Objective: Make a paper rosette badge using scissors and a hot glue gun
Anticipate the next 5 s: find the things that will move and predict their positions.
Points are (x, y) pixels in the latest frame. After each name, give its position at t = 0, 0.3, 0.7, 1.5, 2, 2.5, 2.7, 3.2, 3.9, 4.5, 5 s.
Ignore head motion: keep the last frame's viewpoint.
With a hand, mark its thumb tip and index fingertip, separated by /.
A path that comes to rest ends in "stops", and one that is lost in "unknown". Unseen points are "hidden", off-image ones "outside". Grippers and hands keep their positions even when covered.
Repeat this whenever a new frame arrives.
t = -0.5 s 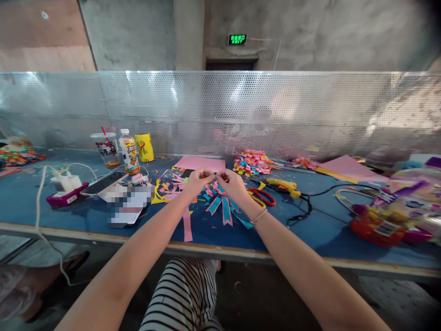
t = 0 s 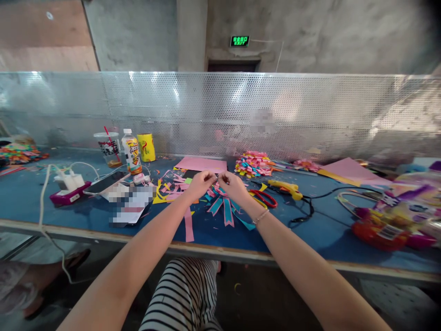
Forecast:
yellow hot glue gun: (287, 188) (287, 188) (287, 188) (287, 188) (287, 188) (287, 188) (287, 188) (287, 188) (287, 186) (251, 164) (238, 170)
small green paper piece: (216, 176) (217, 176) (217, 178) (207, 177) (215, 182) (214, 181) (214, 181) (215, 178) (204, 175) (204, 176) (212, 181)
left hand: (216, 177)/(215, 181) (215, 177)/(214, 182) (217, 181)/(217, 183) (208, 178)/(206, 177) (215, 185)/(215, 180) (215, 184)/(214, 179) (214, 183)/(214, 178) (217, 178)/(212, 174) (205, 174)/(203, 173) (207, 175)/(205, 174) (210, 179)/(209, 178)
right hand: (219, 179)/(219, 182) (220, 179)/(219, 182) (220, 179)/(219, 183) (251, 172)/(247, 170) (220, 183)/(218, 182) (219, 182)/(216, 182) (219, 181)/(216, 182) (220, 178)/(223, 177) (283, 190)/(292, 188) (246, 171)/(256, 159) (238, 177)/(240, 163)

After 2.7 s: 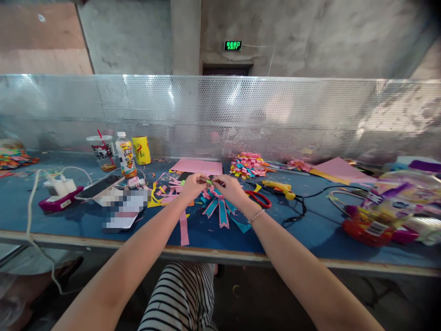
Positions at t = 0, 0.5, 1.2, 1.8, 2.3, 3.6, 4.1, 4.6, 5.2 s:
yellow hot glue gun: (280, 188) (280, 188) (280, 186) (244, 166) (231, 172) (230, 172) (257, 180) (283, 189) (283, 189)
small green paper piece: (209, 183) (210, 180) (199, 177) (199, 178) (207, 183) (206, 180) stops
left hand: (208, 185)/(209, 180) (211, 180)/(207, 176) (200, 176)/(198, 175) (201, 177)/(200, 176) (204, 181)/(204, 180) (204, 179)/(203, 179) stops
right hand: (214, 183)/(211, 184) (214, 180)/(218, 179) (277, 190)/(285, 188) (240, 172)/(250, 160) (232, 178)/(234, 164) (232, 179)/(233, 167) unknown

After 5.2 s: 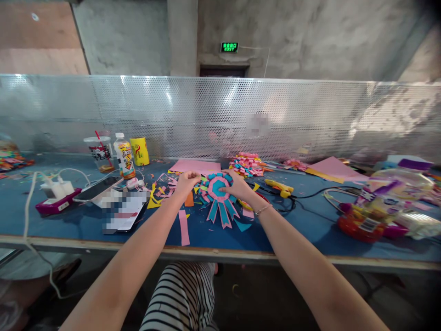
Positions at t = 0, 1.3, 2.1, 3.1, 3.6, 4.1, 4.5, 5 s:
pink and blue paper rosette: (219, 192) (220, 189) (219, 186) (220, 182) stops
right hand: (220, 190)/(221, 172) (222, 185)/(226, 169) (222, 182)/(227, 167) (223, 178)/(230, 164) stops

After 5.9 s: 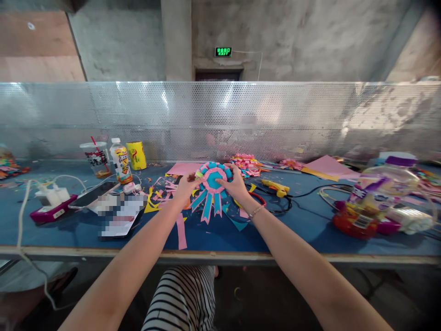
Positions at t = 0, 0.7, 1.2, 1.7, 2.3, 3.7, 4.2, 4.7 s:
pink and blue paper rosette: (214, 185) (212, 187) (210, 186) (207, 180) (210, 179) (211, 177) (207, 185) (205, 191)
yellow hot glue gun: (276, 188) (276, 188) (276, 188) (276, 188) (276, 188) (276, 188) (275, 181) (274, 177)
left hand: (204, 177)/(200, 176) (204, 181)/(196, 171) (203, 180)/(195, 175) (199, 176)/(191, 174) (200, 178)/(192, 172) (203, 177)/(198, 169) (195, 189)/(201, 187) (195, 192)/(201, 191)

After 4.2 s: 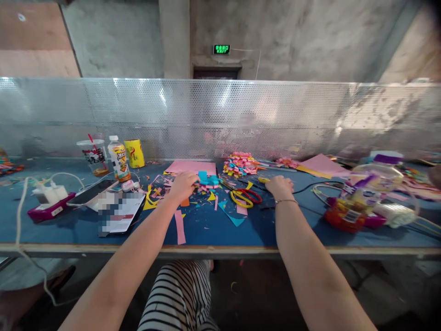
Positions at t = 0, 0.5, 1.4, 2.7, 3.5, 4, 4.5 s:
yellow hot glue gun: (272, 179) (271, 175) (217, 179) (212, 180) (220, 178) (237, 169) (237, 168)
left hand: (194, 186)/(200, 184) (194, 189)/(200, 188) (194, 186)/(193, 186) (194, 189)/(193, 189) (192, 192)/(194, 191) (194, 196)/(199, 196) (197, 191)/(201, 193)

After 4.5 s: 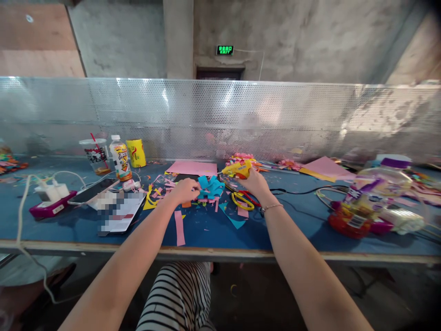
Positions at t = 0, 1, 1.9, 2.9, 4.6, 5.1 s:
yellow hot glue gun: (238, 169) (225, 175) (225, 175) (228, 174) (235, 169) (235, 169)
left hand: (197, 192)/(201, 193) (203, 181)/(204, 181) (202, 181)/(203, 180) (202, 182)/(202, 181) (170, 188)/(172, 191) unknown
right hand: (235, 178)/(244, 171) (225, 180)/(228, 173) (225, 180)/(229, 173) (225, 178)/(230, 174) (232, 174)/(238, 167) (232, 174)/(238, 167)

